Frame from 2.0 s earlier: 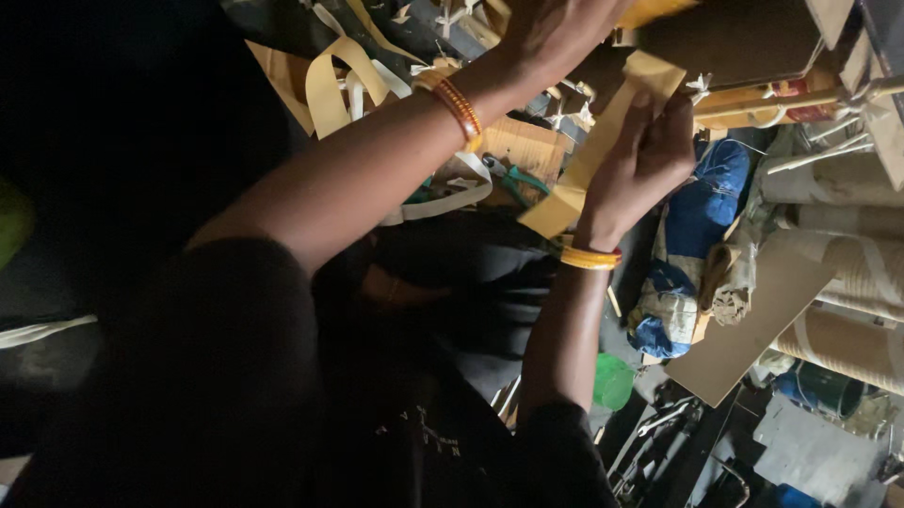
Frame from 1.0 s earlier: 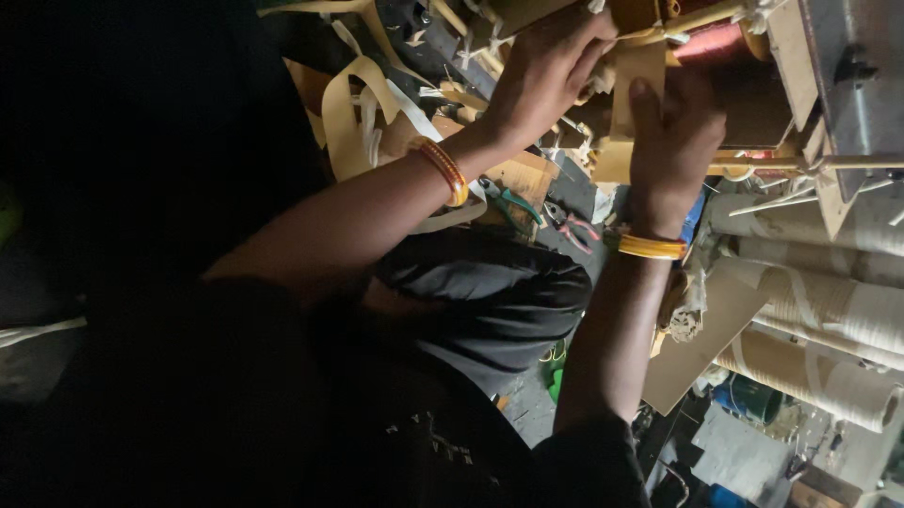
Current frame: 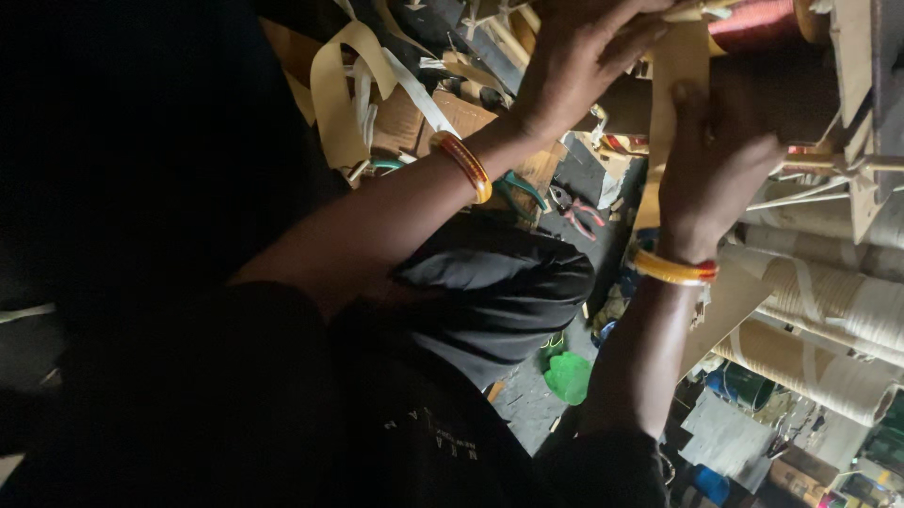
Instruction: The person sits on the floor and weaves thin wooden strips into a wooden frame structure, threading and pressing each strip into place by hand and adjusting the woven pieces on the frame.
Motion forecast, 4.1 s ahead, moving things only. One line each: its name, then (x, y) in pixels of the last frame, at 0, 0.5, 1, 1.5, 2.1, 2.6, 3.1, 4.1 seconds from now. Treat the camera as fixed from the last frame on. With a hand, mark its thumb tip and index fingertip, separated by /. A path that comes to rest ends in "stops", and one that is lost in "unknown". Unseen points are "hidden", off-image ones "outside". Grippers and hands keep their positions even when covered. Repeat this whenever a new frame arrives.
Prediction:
wide tan paper strip: (678, 78) (631, 79) (685, 58) (664, 36) (687, 9) (714, 2) (706, 55) (643, 56)
left hand: (662, 27)/outside (636, 47)/(661, 2) (646, 14)/(658, 0) outside (687, 20)/outside (680, 39)/outside (699, 16)/outside (687, 67)/outside
right hand: (687, 95)/(687, 95) (680, 24)/(676, 49) (770, 53)/(768, 25) (691, 39)/(713, 14) (698, 4)/outside (708, 30)/outside (685, 109)/(716, 101) (684, 68)/(658, 96)

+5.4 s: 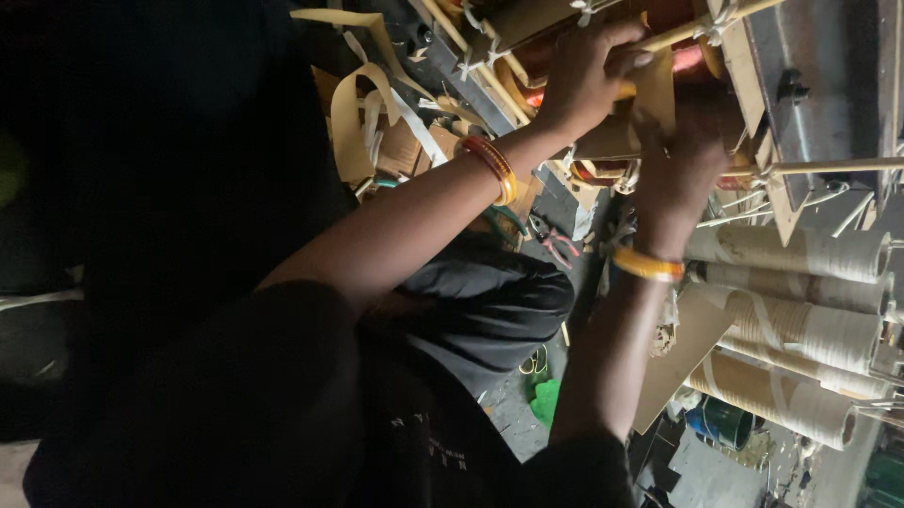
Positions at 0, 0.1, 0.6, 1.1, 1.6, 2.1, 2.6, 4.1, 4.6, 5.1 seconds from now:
wide tan paper strip: (654, 87) (653, 100) (649, 67) (651, 34) (655, 21) (662, 82) (610, 33) hidden hidden hidden
left hand: (647, 50)/(651, 37) (634, 63)/(632, 67) (604, 90)/(612, 49) (627, 39)/(621, 28) (662, 45)/(662, 17) (631, 54)/(665, 4) (614, 55)/(601, 47) (623, 195)/(622, 177) (565, 330)/(568, 313) (574, 348)/(580, 325)
right hand: (634, 120)/(653, 140) (659, 146)/(663, 144) (623, 30)/(597, 78) (647, 41)/(665, 48) (673, 30)/(672, 29) (667, 104)/(677, 118) outside/(634, 40) (588, 381)/(601, 380) (566, 392)/(600, 403) (554, 391)/(576, 394)

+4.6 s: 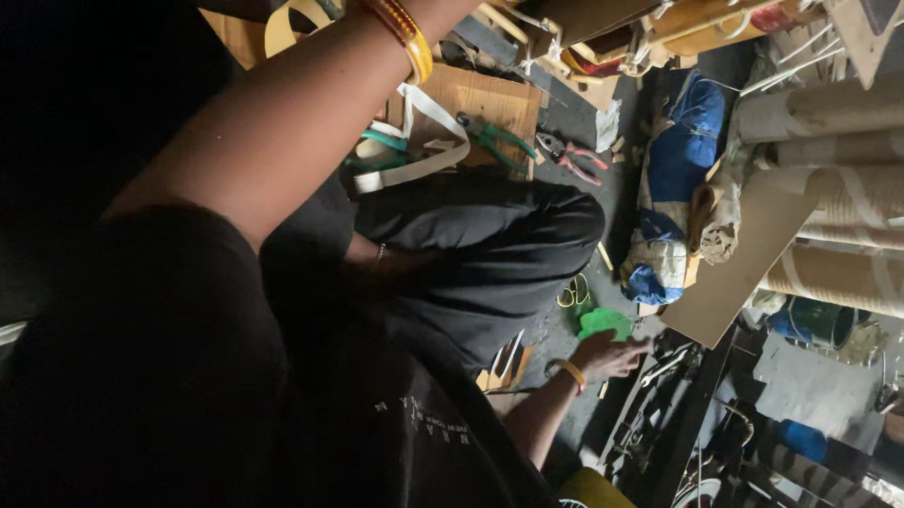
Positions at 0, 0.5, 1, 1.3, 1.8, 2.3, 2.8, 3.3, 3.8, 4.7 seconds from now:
left hand: (603, 254)/(604, 235) (614, 273)/(617, 246) (638, 59)/(663, 25) outside outside outside outside outside outside outside
right hand: (617, 319)/(657, 325) (605, 320)/(631, 320) (716, 234)/(763, 217) outside outside outside outside outside outside outside

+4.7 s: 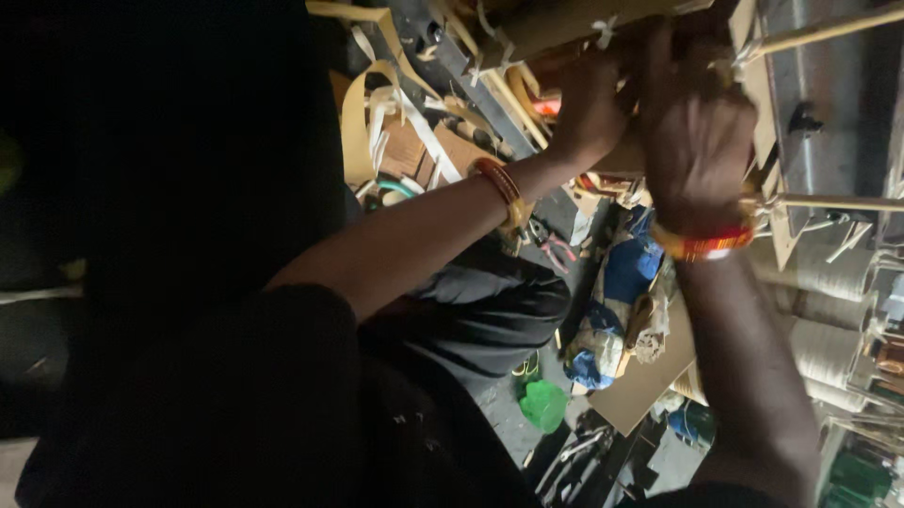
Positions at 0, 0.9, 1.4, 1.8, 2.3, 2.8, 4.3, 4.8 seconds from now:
long tan paper strip: (356, 96) (356, 96) (456, 154) (507, 227) (535, 281) (552, 298) (568, 356) (543, 343)
left hand: (663, 69)/(658, 45) (485, 90)/(505, 67) (446, 139)/(435, 130) (482, 221)/(486, 195) (488, 243)/(504, 230) (527, 258)/(534, 258) (522, 277)/(524, 282) (518, 304)/(525, 304)
right hand: (676, 77)/(680, 39) (577, 173)/(592, 162) (435, 163)/(484, 128) (502, 235)/(533, 220) (568, 318)/(560, 317) (573, 362)/(575, 353) (545, 387)/(546, 373) (617, 312)/(639, 294)

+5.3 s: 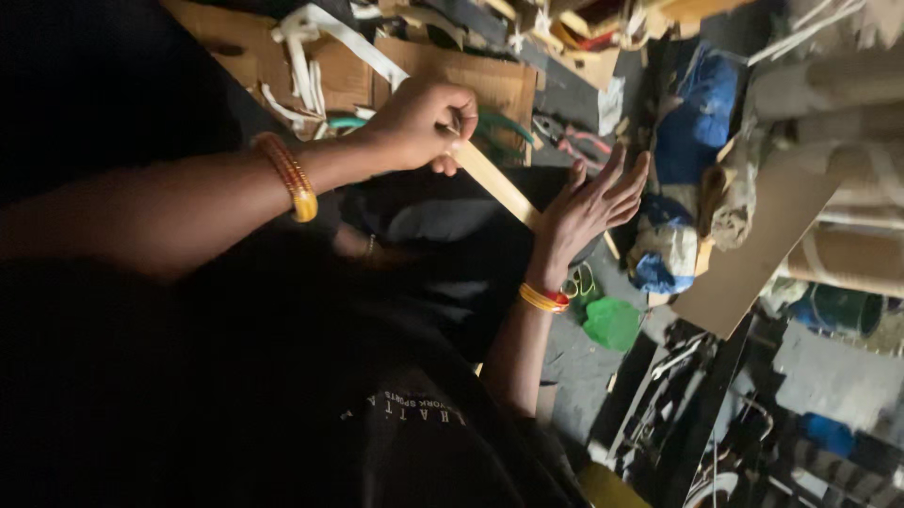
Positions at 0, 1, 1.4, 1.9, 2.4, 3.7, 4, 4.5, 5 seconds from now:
long tan paper strip: (497, 183) (453, 136) (408, 168) (360, 156) (364, 159) (337, 93) (327, 85) (326, 59) (374, 36)
left hand: (460, 136)/(463, 136) (407, 105)/(433, 112) (423, 72)/(438, 76) (398, 86)/(397, 84) (401, 85)/(409, 77) outside unknown
right hand: (584, 159)/(625, 145) (629, 295)/(653, 306) (623, 296)/(642, 306) (609, 312)/(643, 309) (638, 297)/(689, 304) outside outside outside outside

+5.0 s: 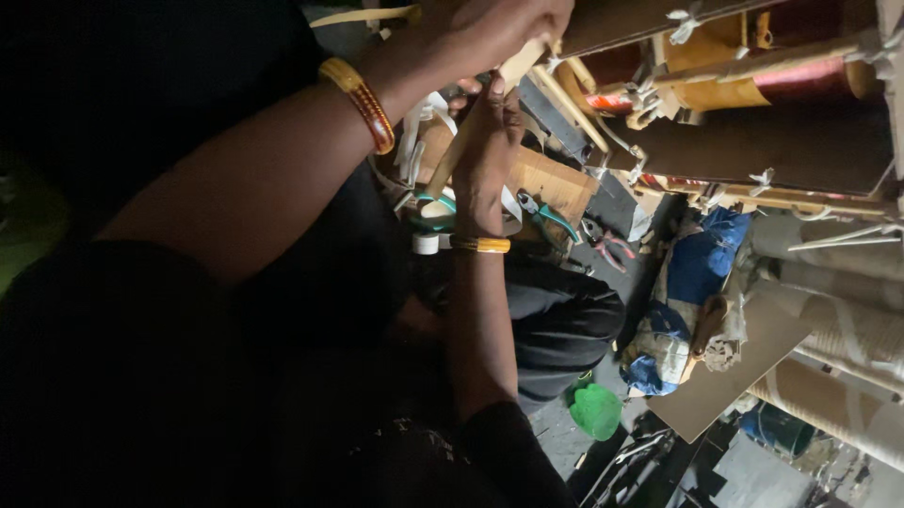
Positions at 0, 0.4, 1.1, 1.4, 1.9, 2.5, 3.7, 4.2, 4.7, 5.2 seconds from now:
long tan paper strip: (473, 124) (476, 126) (485, 122) (484, 127) (507, 136) (550, 123) (617, 8) (536, 22) (542, 36) (493, 106)
left hand: (572, 9)/(547, 39) (578, 27)/(556, 28) outside/(587, 14) (569, 3)/(571, 20) (564, 21)/(556, 18) outside/(561, 9) (534, 3)/(548, 18) (534, 26)/outside (553, 51)/(538, 25) (564, 49)/(549, 74)
right hand: (503, 82)/(486, 69) (503, 87)/(485, 74) (509, 88)/(489, 72) (507, 91)/(488, 76) (522, 93)/(501, 88) (596, 49)/(567, 30) (559, 42)/(574, 34) (566, 25)/(571, 2) (571, 18)/(573, 0) (564, 72)/(575, 18)

